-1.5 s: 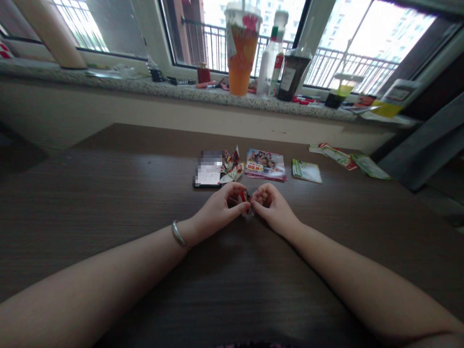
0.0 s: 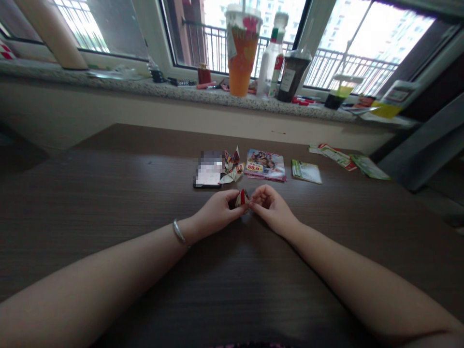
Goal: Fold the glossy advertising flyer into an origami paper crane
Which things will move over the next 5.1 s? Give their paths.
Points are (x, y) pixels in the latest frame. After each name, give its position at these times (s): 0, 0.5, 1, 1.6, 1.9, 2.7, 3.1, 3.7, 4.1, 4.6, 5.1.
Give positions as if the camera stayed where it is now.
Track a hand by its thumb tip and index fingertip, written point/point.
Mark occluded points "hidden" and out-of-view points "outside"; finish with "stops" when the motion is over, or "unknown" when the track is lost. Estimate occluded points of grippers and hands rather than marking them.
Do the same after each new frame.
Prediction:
small folded flyer crane: (243, 199) (245, 198) (247, 197) (249, 197) (249, 197) (248, 204) (249, 208) (247, 212) (249, 210) stops
left hand: (250, 208)/(242, 211) (252, 208)/(247, 208) (251, 209)/(251, 207) (253, 210)/(251, 210) (249, 202)/(250, 201) (253, 209)/(250, 208) (255, 208)/(248, 213) (257, 211)/(249, 216) (256, 207)/(248, 213) stops
right hand: (247, 205)/(255, 199) (248, 203)/(258, 197) (251, 201)/(259, 194) (251, 195)/(256, 195) (251, 197)/(256, 196) (254, 202)/(258, 194) (254, 208)/(258, 202) (259, 211)/(257, 207) (260, 210)/(259, 207) (257, 206)/(256, 199) (257, 207)/(257, 205)

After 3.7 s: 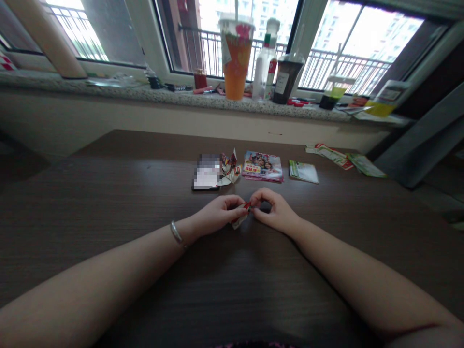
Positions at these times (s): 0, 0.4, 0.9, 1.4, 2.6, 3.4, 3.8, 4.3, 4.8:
small folded flyer crane: (243, 213) (244, 210) (243, 208) (243, 208) (241, 208) (240, 206) (239, 202) (242, 202) (243, 205)
left hand: (252, 211)/(245, 216) (250, 207)/(244, 214) (250, 206)/(243, 211) (249, 206)/(243, 211) (248, 206)/(245, 209) (248, 205)/(243, 209) (248, 205)/(243, 209) (247, 204)/(244, 205) (248, 207)/(245, 199)

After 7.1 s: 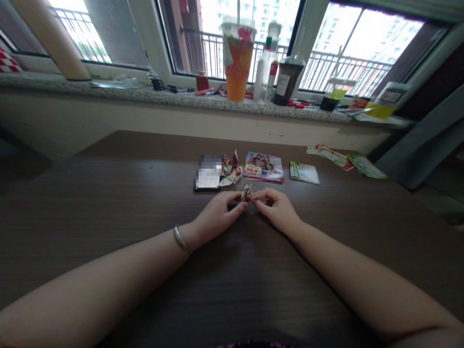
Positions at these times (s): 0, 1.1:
right hand: (253, 201)/(251, 201) (257, 193)/(263, 194)

